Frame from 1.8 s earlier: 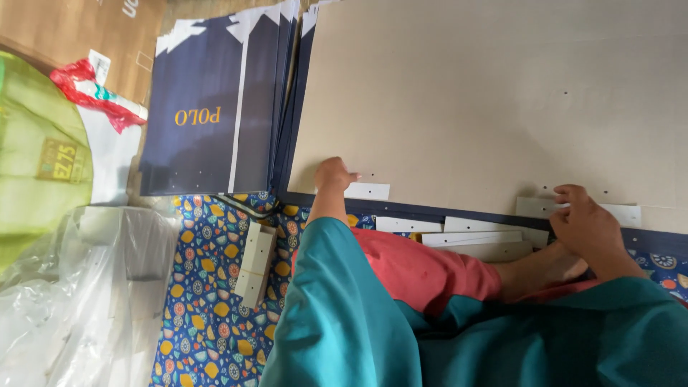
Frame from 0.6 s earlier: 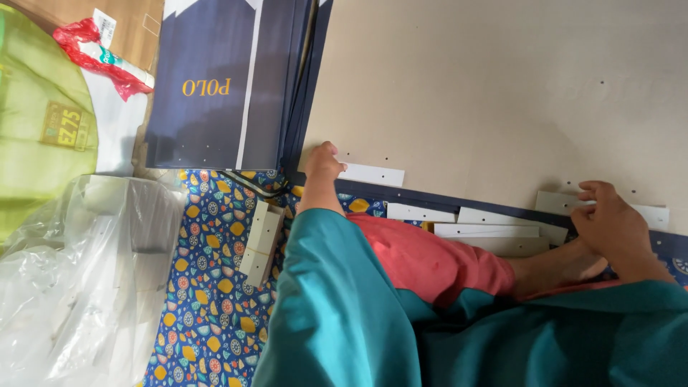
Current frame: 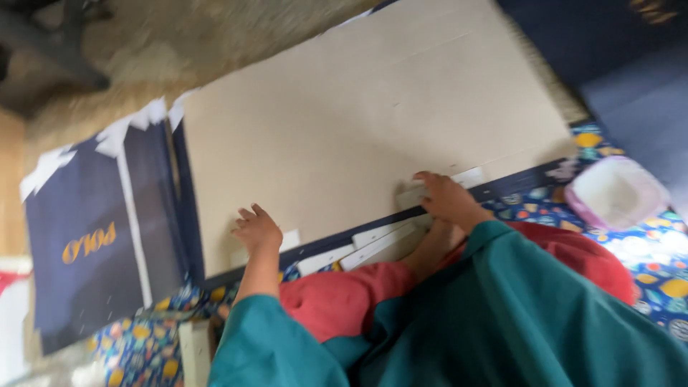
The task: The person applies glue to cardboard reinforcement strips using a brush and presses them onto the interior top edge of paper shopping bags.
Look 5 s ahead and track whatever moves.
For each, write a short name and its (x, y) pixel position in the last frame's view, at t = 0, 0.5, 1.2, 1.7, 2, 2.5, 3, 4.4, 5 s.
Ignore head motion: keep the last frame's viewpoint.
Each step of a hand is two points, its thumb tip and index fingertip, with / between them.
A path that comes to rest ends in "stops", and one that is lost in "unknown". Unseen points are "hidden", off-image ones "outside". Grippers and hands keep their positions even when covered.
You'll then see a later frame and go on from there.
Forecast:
navy POLO paper bag sheet with beige inside: (371, 134) (369, 125) (338, 102) (325, 111) (318, 122) (318, 114) (310, 120) (327, 122) (339, 135)
left hand: (268, 232)/(252, 206) (385, 197)/(370, 183) (436, 195)/(436, 179) (392, 221)/(393, 189) (369, 237)/(380, 210) (380, 231)/(388, 211) (364, 219)/(370, 213) (252, 222)/(247, 214) (347, 236)/(339, 201)
right hand: (422, 198)/(416, 173) (476, 130)/(474, 141) (459, 143)/(465, 132) (445, 158)/(447, 143) (423, 183)/(418, 167) (424, 195)/(418, 174) (443, 190)/(421, 160) (383, 213)/(369, 185) (388, 214)/(375, 180)

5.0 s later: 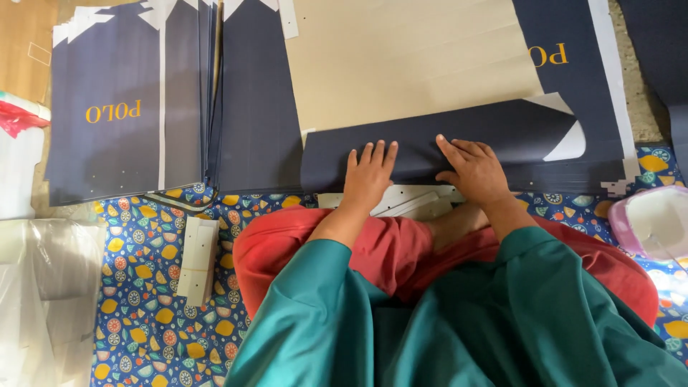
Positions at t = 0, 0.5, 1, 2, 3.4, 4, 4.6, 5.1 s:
navy POLO paper bag sheet with beige inside: (419, 75) (404, 76) (401, 82) (401, 81) (404, 75) (397, 67) (389, 83) (392, 85)
left hand: (386, 184)/(394, 145) (381, 176)/(370, 139) (366, 171)/(369, 145) (379, 166)/(348, 144) (362, 160)/(323, 137) (368, 171)/(324, 139) stops
right hand: (437, 176)/(441, 137) (439, 172)/(440, 137) (438, 168)/(435, 144) (438, 166)/(436, 144) (422, 156)/(438, 130) (376, 170)/(385, 141) (495, 150)/(551, 111) (463, 137)/(479, 106)

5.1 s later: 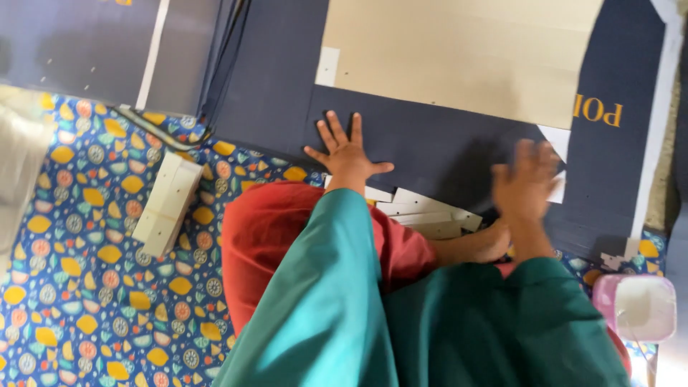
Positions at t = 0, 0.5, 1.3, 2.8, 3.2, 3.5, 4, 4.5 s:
navy POLO paper bag sheet with beige inside: (451, 86) (455, 72) (494, 91) (474, 54) (474, 113) (480, 107) (454, 83) (452, 101)
left hand: (393, 172)/(353, 114) (380, 129)/(338, 113) (383, 116)/(355, 102) (356, 103)/(330, 101) (352, 100)/(328, 94) (330, 117)/(301, 118) (287, 82)/(285, 82) (435, 206)/(421, 178)
right hand: (499, 167)/(527, 141) (413, 165)/(438, 142) (445, 173)/(475, 151) (467, 160)/(494, 128) (578, 180)/(603, 153) (431, 197)/(449, 170) (411, 167)/(415, 151) (526, 178)/(523, 160)

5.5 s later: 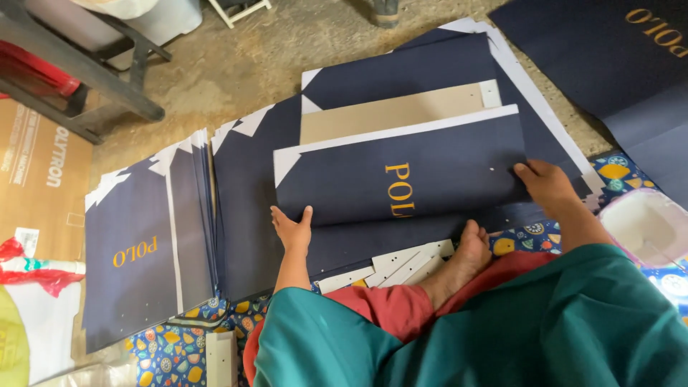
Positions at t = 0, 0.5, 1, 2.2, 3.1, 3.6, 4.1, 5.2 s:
navy POLO paper bag sheet with beige inside: (400, 145) (412, 155) (401, 157) (398, 147) (398, 146) (399, 145) (401, 147) (392, 148)
left hand: (308, 207)/(271, 208) (297, 222)/(279, 202) (295, 217)/(280, 208) (304, 202)/(284, 196) (377, 223)/(371, 200) (382, 223)/(375, 202) (383, 229)/(376, 206) (370, 226)/(351, 208)
right hand: (518, 165)/(520, 168) (558, 148)/(551, 158) (527, 173)/(532, 160) (471, 202)/(462, 167) (465, 200)/(460, 178) (479, 203)/(469, 184) (478, 207)/(471, 189) (418, 214)/(420, 184)

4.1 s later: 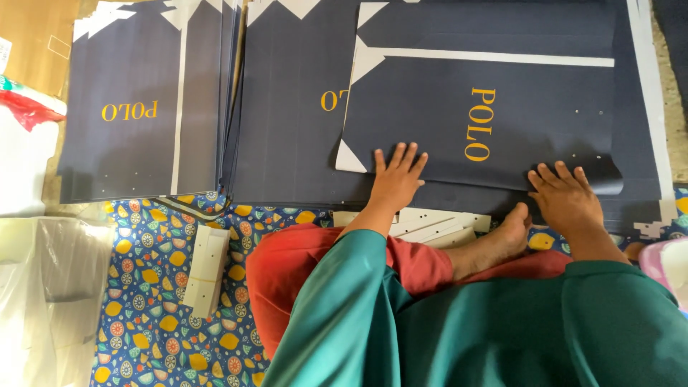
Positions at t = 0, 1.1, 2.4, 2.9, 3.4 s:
navy POLO paper bag sheet with beige inside: (482, 97) (475, 94) (471, 100) (468, 100) (473, 103)
left hand: (422, 181)/(425, 154) (415, 174)/(399, 147) (416, 175)/(401, 148) (405, 170)/(375, 146) (397, 177)/(361, 147)
right hand: (532, 193)/(531, 171) (467, 178)/(486, 147) (467, 193)/(491, 169) (412, 210)/(428, 179) (508, 185)/(507, 179)

